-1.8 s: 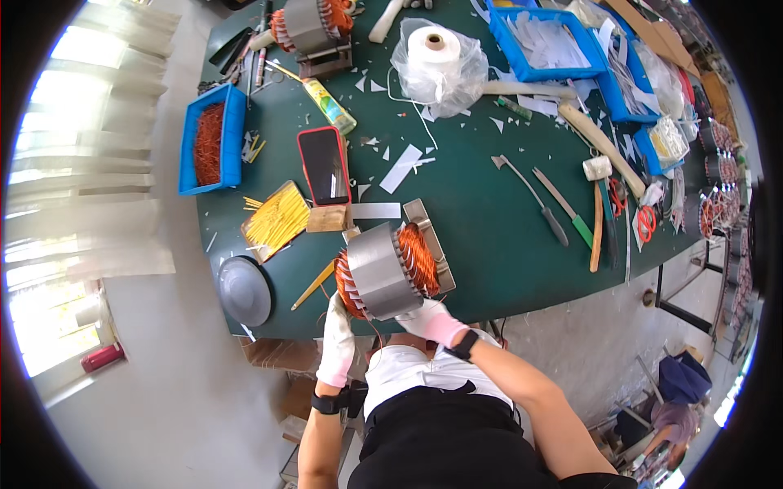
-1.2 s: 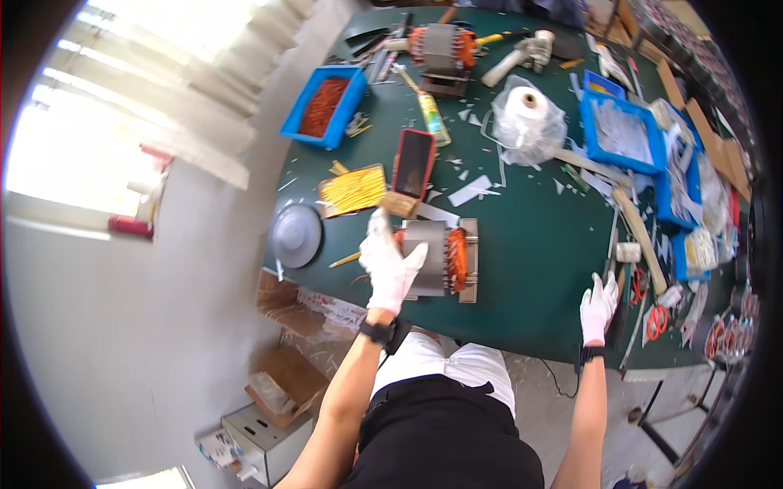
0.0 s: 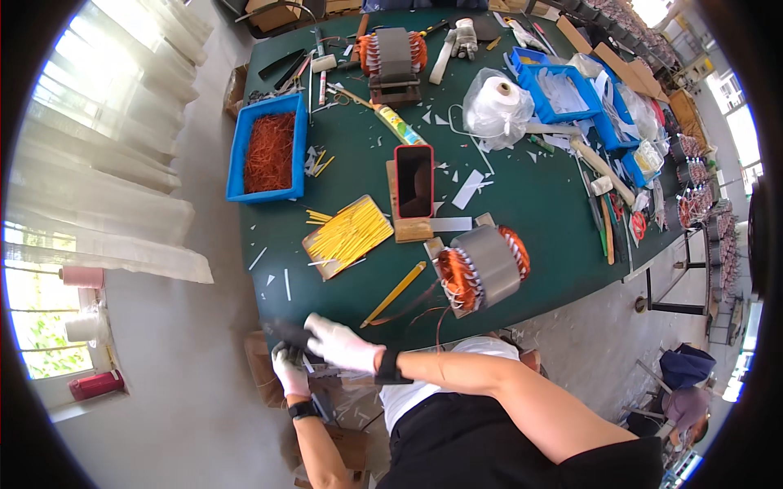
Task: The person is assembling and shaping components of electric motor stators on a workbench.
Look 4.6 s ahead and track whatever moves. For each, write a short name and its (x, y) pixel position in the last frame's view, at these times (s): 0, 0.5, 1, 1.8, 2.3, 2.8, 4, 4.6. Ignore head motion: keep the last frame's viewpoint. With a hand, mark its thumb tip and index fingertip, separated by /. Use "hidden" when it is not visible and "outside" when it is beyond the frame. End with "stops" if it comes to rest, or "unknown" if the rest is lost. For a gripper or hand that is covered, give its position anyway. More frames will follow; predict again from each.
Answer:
motor stator with copper windings: (482, 268) (482, 268) (482, 268) (479, 266) (456, 274) stops
round black turntable: (297, 339) (595, 286) (540, 245) (541, 241) (541, 241) (524, 250) stops
left hand: (283, 350)/(284, 340) (436, 332)/(385, 302) (372, 329)/(363, 315) (427, 268)/(429, 268) (410, 287)/(404, 283) (519, 254)/(508, 224) (525, 257)/(493, 221) (527, 257)/(496, 220)
right hand: (314, 344)/(312, 331) (622, 285)/(623, 270) (564, 256)/(566, 242) (500, 275)/(496, 262) (489, 275)/(479, 262) (551, 255)/(558, 244) (548, 257)/(551, 246) (552, 265)/(553, 241)

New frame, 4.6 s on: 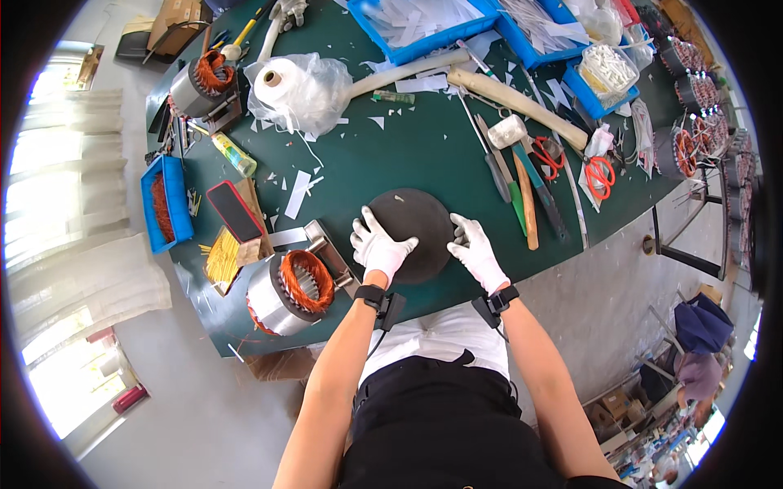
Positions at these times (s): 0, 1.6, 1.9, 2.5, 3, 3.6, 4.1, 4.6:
motor stator with copper windings: (290, 292) (384, 229) (401, 246) (404, 249) (405, 262) (398, 253) stops
left hand: (412, 244)/(362, 207) (408, 256)/(394, 246) (354, 281)/(344, 269) (385, 260)/(374, 216) (364, 240)/(366, 215) (411, 286)/(405, 275) (409, 285)/(399, 273) (311, 243)/(315, 227)
right hand: (451, 249)/(451, 217) (418, 279)/(431, 261) (440, 285)/(449, 261) (429, 259)/(422, 203) (417, 231)/(410, 230) (455, 199)/(464, 219) (546, 136)/(551, 113) (538, 125)/(542, 98)

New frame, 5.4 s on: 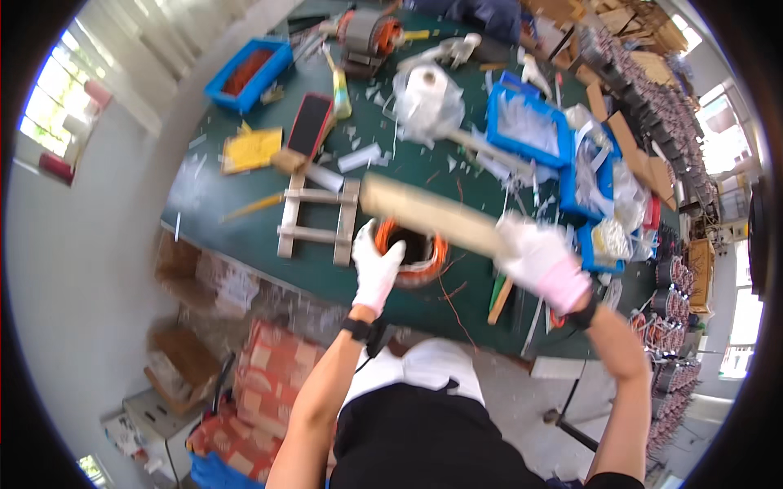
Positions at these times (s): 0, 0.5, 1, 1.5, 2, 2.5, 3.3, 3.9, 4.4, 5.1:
motor stator with copper windings: (410, 251) (412, 241) (421, 237) (427, 235) (427, 240) (430, 246) (432, 247) (426, 253) (417, 258) (403, 252)
thick pale wooden stick: (459, 227) (597, 130) (461, 208) (476, 194) (575, 143) (555, 244) (479, 243) (470, 200) (478, 242) (477, 234)
left hand: (392, 248)/(374, 217) (397, 250)/(374, 222) (403, 231)/(396, 199) (407, 227)/(398, 206) (416, 250)/(389, 221) (409, 250)/(394, 220) (409, 249)/(388, 215) (415, 249)/(382, 218) (407, 261)/(404, 236) (380, 229)/(372, 229)
right hand: (500, 249)/(507, 220) (521, 217)/(532, 197) (494, 236)/(505, 231) (504, 229)/(520, 210) (556, 202)/(567, 185) (517, 248)/(534, 234) (494, 264)/(511, 246) (496, 252)/(515, 228) (474, 271)/(494, 264) (398, 234)/(400, 211)

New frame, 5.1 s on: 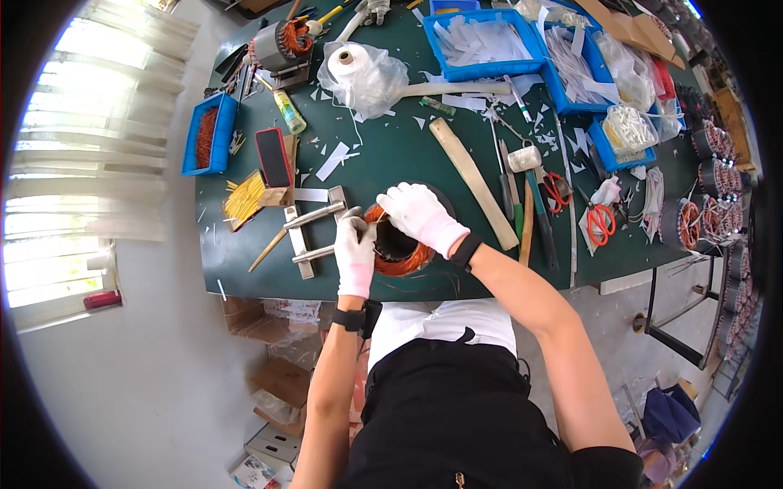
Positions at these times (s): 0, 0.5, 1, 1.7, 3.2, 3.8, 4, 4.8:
motor stator with copper windings: (399, 238) (398, 230) (394, 218) (400, 213) (414, 219) (426, 215) (411, 226) (423, 222)
white mallet with green handle: (533, 191) (533, 191) (542, 182) (469, 40) hidden (460, 215) hidden hidden
left hand: (373, 225)/(365, 227) (382, 220)/(377, 205) (400, 195)/(403, 181) (383, 228)/(385, 219) (393, 238)/(399, 231) (393, 228)/(400, 221) (393, 235)/(398, 224) (402, 230)/(410, 222)
right hand: (393, 220)/(384, 199) (419, 219)/(423, 204) (556, 214)/(562, 194) (490, 98)/(492, 95) (548, 108)/(548, 113) (522, 226)/(522, 228) (537, 171)/(533, 170) (532, 179)/(532, 175)

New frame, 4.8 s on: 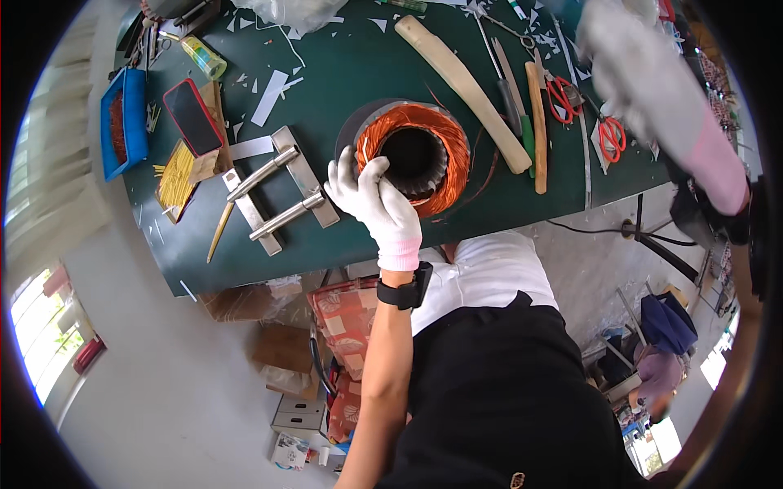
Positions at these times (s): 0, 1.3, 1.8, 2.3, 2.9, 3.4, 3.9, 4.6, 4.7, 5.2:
motor stator with copper windings: (411, 158) (403, 156) (412, 161) (412, 172) (397, 167) (378, 152) (371, 155) (370, 158) (363, 163) (371, 162)
white mallet with green handle: hidden (460, 175) (458, 154) (487, 90) (507, 41) (513, 78) stops
left hand: (380, 172)/(387, 158) (356, 182)/(364, 172) (377, 171)/(385, 155) (375, 186)/(383, 173) (369, 186)/(374, 171) (327, 140)/(330, 128) (224, 237)/(231, 230) (301, 168)/(332, 163) (301, 174)/(330, 168) (331, 199)/(343, 195)
right hand: (586, 93)/(582, 87) (530, 176)/(538, 163) (541, 162)/(558, 159) (579, 89)/(574, 83) (549, 88)/(551, 91) (499, 187)/(490, 186) (584, 106)/(579, 131) (478, 157)/(458, 165) (475, 158)/(456, 169) (371, 182)/(372, 178)

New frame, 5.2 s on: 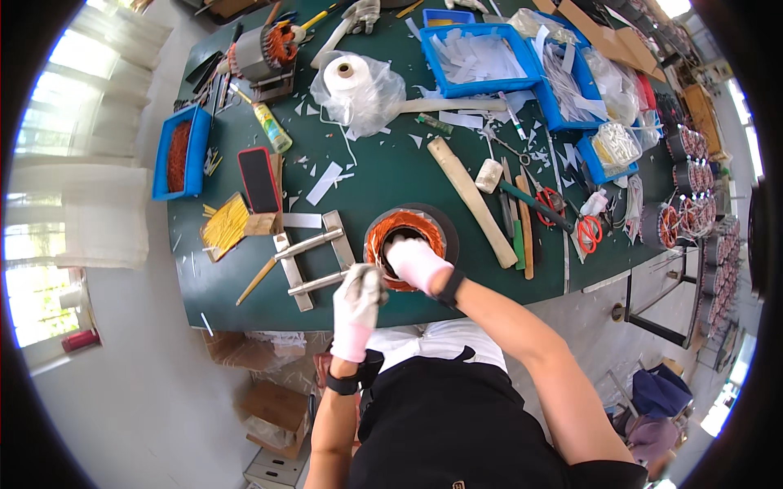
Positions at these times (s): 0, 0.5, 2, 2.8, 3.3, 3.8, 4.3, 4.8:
motor stator with copper windings: (405, 248) (400, 249) (410, 258) (423, 261) (424, 250) (418, 244) (423, 246) (430, 261)
thick pale wooden stick: (472, 200) (470, 200) (496, 233) (481, 252) (479, 263) (513, 230) (478, 203) (465, 216)
left hand: (374, 270)/(382, 269) (405, 260)/(403, 252) (432, 271)/(421, 253) (436, 272)/(436, 262) (433, 246)/(431, 241) (390, 250)/(383, 220) (399, 242)/(377, 212) (408, 247)/(399, 221)
right hand: (398, 263)/(399, 261) (462, 222)/(482, 201) (501, 268)/(506, 254) (492, 282)/(497, 267) (482, 288)/(489, 270) (488, 268)/(496, 255) (514, 221)/(505, 192) (498, 213)/(481, 189)

